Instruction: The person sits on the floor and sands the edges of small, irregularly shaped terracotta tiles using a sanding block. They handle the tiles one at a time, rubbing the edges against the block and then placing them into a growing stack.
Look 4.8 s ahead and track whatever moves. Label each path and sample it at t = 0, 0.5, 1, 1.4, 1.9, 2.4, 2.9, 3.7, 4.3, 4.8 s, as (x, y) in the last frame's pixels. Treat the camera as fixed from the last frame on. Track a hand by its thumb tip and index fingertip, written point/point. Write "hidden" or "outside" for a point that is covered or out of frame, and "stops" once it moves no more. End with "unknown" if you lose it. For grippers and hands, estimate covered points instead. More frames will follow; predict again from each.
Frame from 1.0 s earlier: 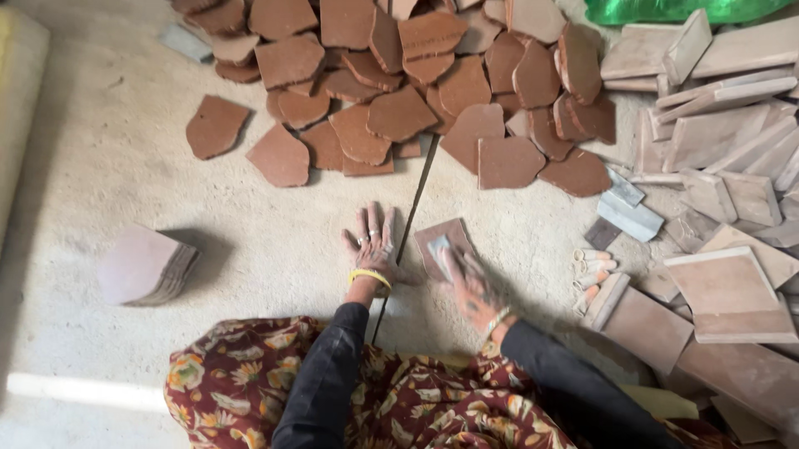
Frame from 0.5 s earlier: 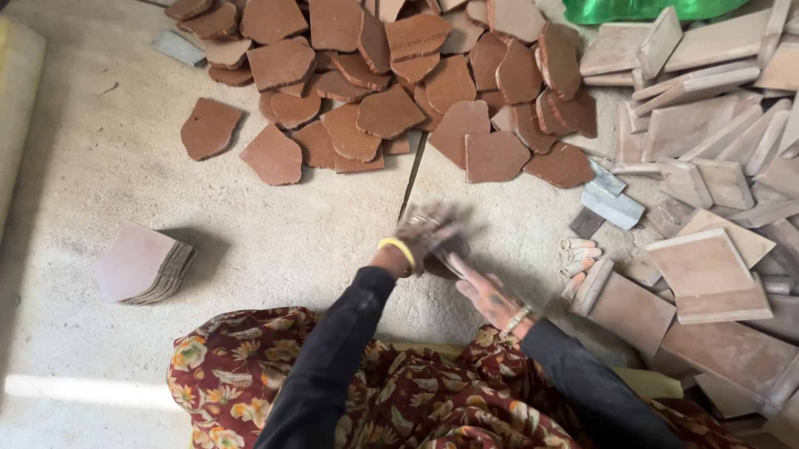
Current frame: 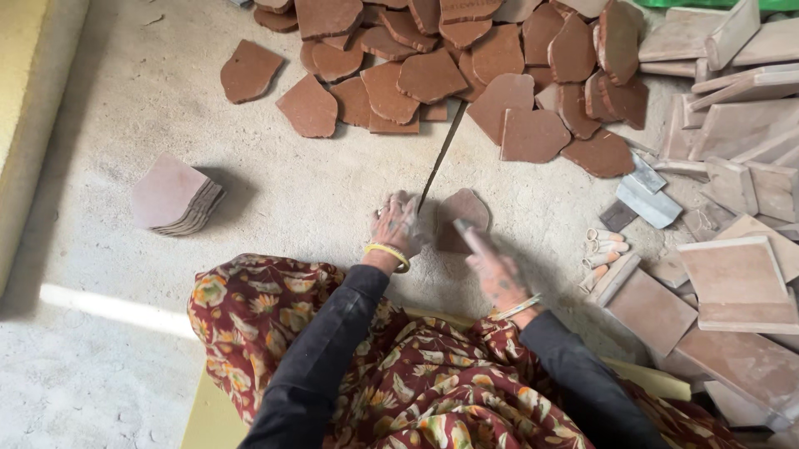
small blue-grey sanding block: (466, 232) (456, 225) (447, 222) (464, 192) (466, 218) (469, 208) (448, 210) (464, 191) (461, 210) (450, 189)
left hand: (428, 241)/(416, 192) (442, 269)/(426, 193) (439, 265)/(417, 190) (446, 267)/(418, 188) (444, 271)/(439, 199) (445, 272)/(439, 201) (442, 265)/(419, 187) (447, 271)/(419, 189) (440, 265)/(421, 193) (433, 259)/(422, 192)
right hand: (470, 261)/(473, 231) (461, 246)/(458, 224) (451, 248)/(437, 222) (464, 229)/(455, 206) (466, 241)/(467, 211) (471, 247)/(465, 212) (458, 240)/(444, 212) (479, 242)/(463, 211) (450, 237)/(455, 208) (437, 237)/(449, 205)

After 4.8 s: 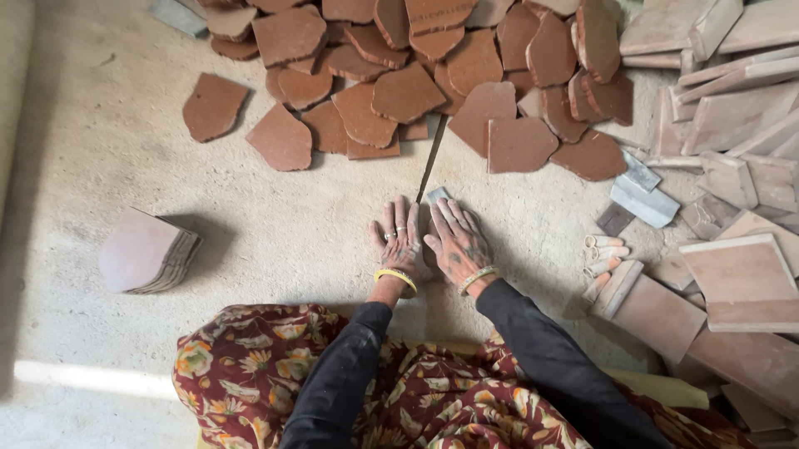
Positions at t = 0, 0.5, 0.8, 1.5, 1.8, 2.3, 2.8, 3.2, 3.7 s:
small blue-grey sanding block: (439, 200) (476, 229) (464, 199) (452, 215) (441, 211) (473, 213) (440, 229) (467, 218) (469, 242)
left hand: (430, 271)/(411, 204) (447, 276)/(413, 202) (439, 269)/(412, 201) (427, 252)/(409, 192) (421, 244)/(407, 189) (427, 258)/(439, 197) (437, 246)/(424, 197) (412, 280)/(405, 248) (368, 210)/(356, 191)
right hand: (431, 250)/(440, 216) (449, 257)/(468, 221) (438, 248)/(453, 212) (430, 255)/(449, 215) (428, 269)/(440, 221) (445, 269)/(460, 235) (440, 258)/(443, 229) (442, 264)/(456, 235) (436, 271)/(460, 228)

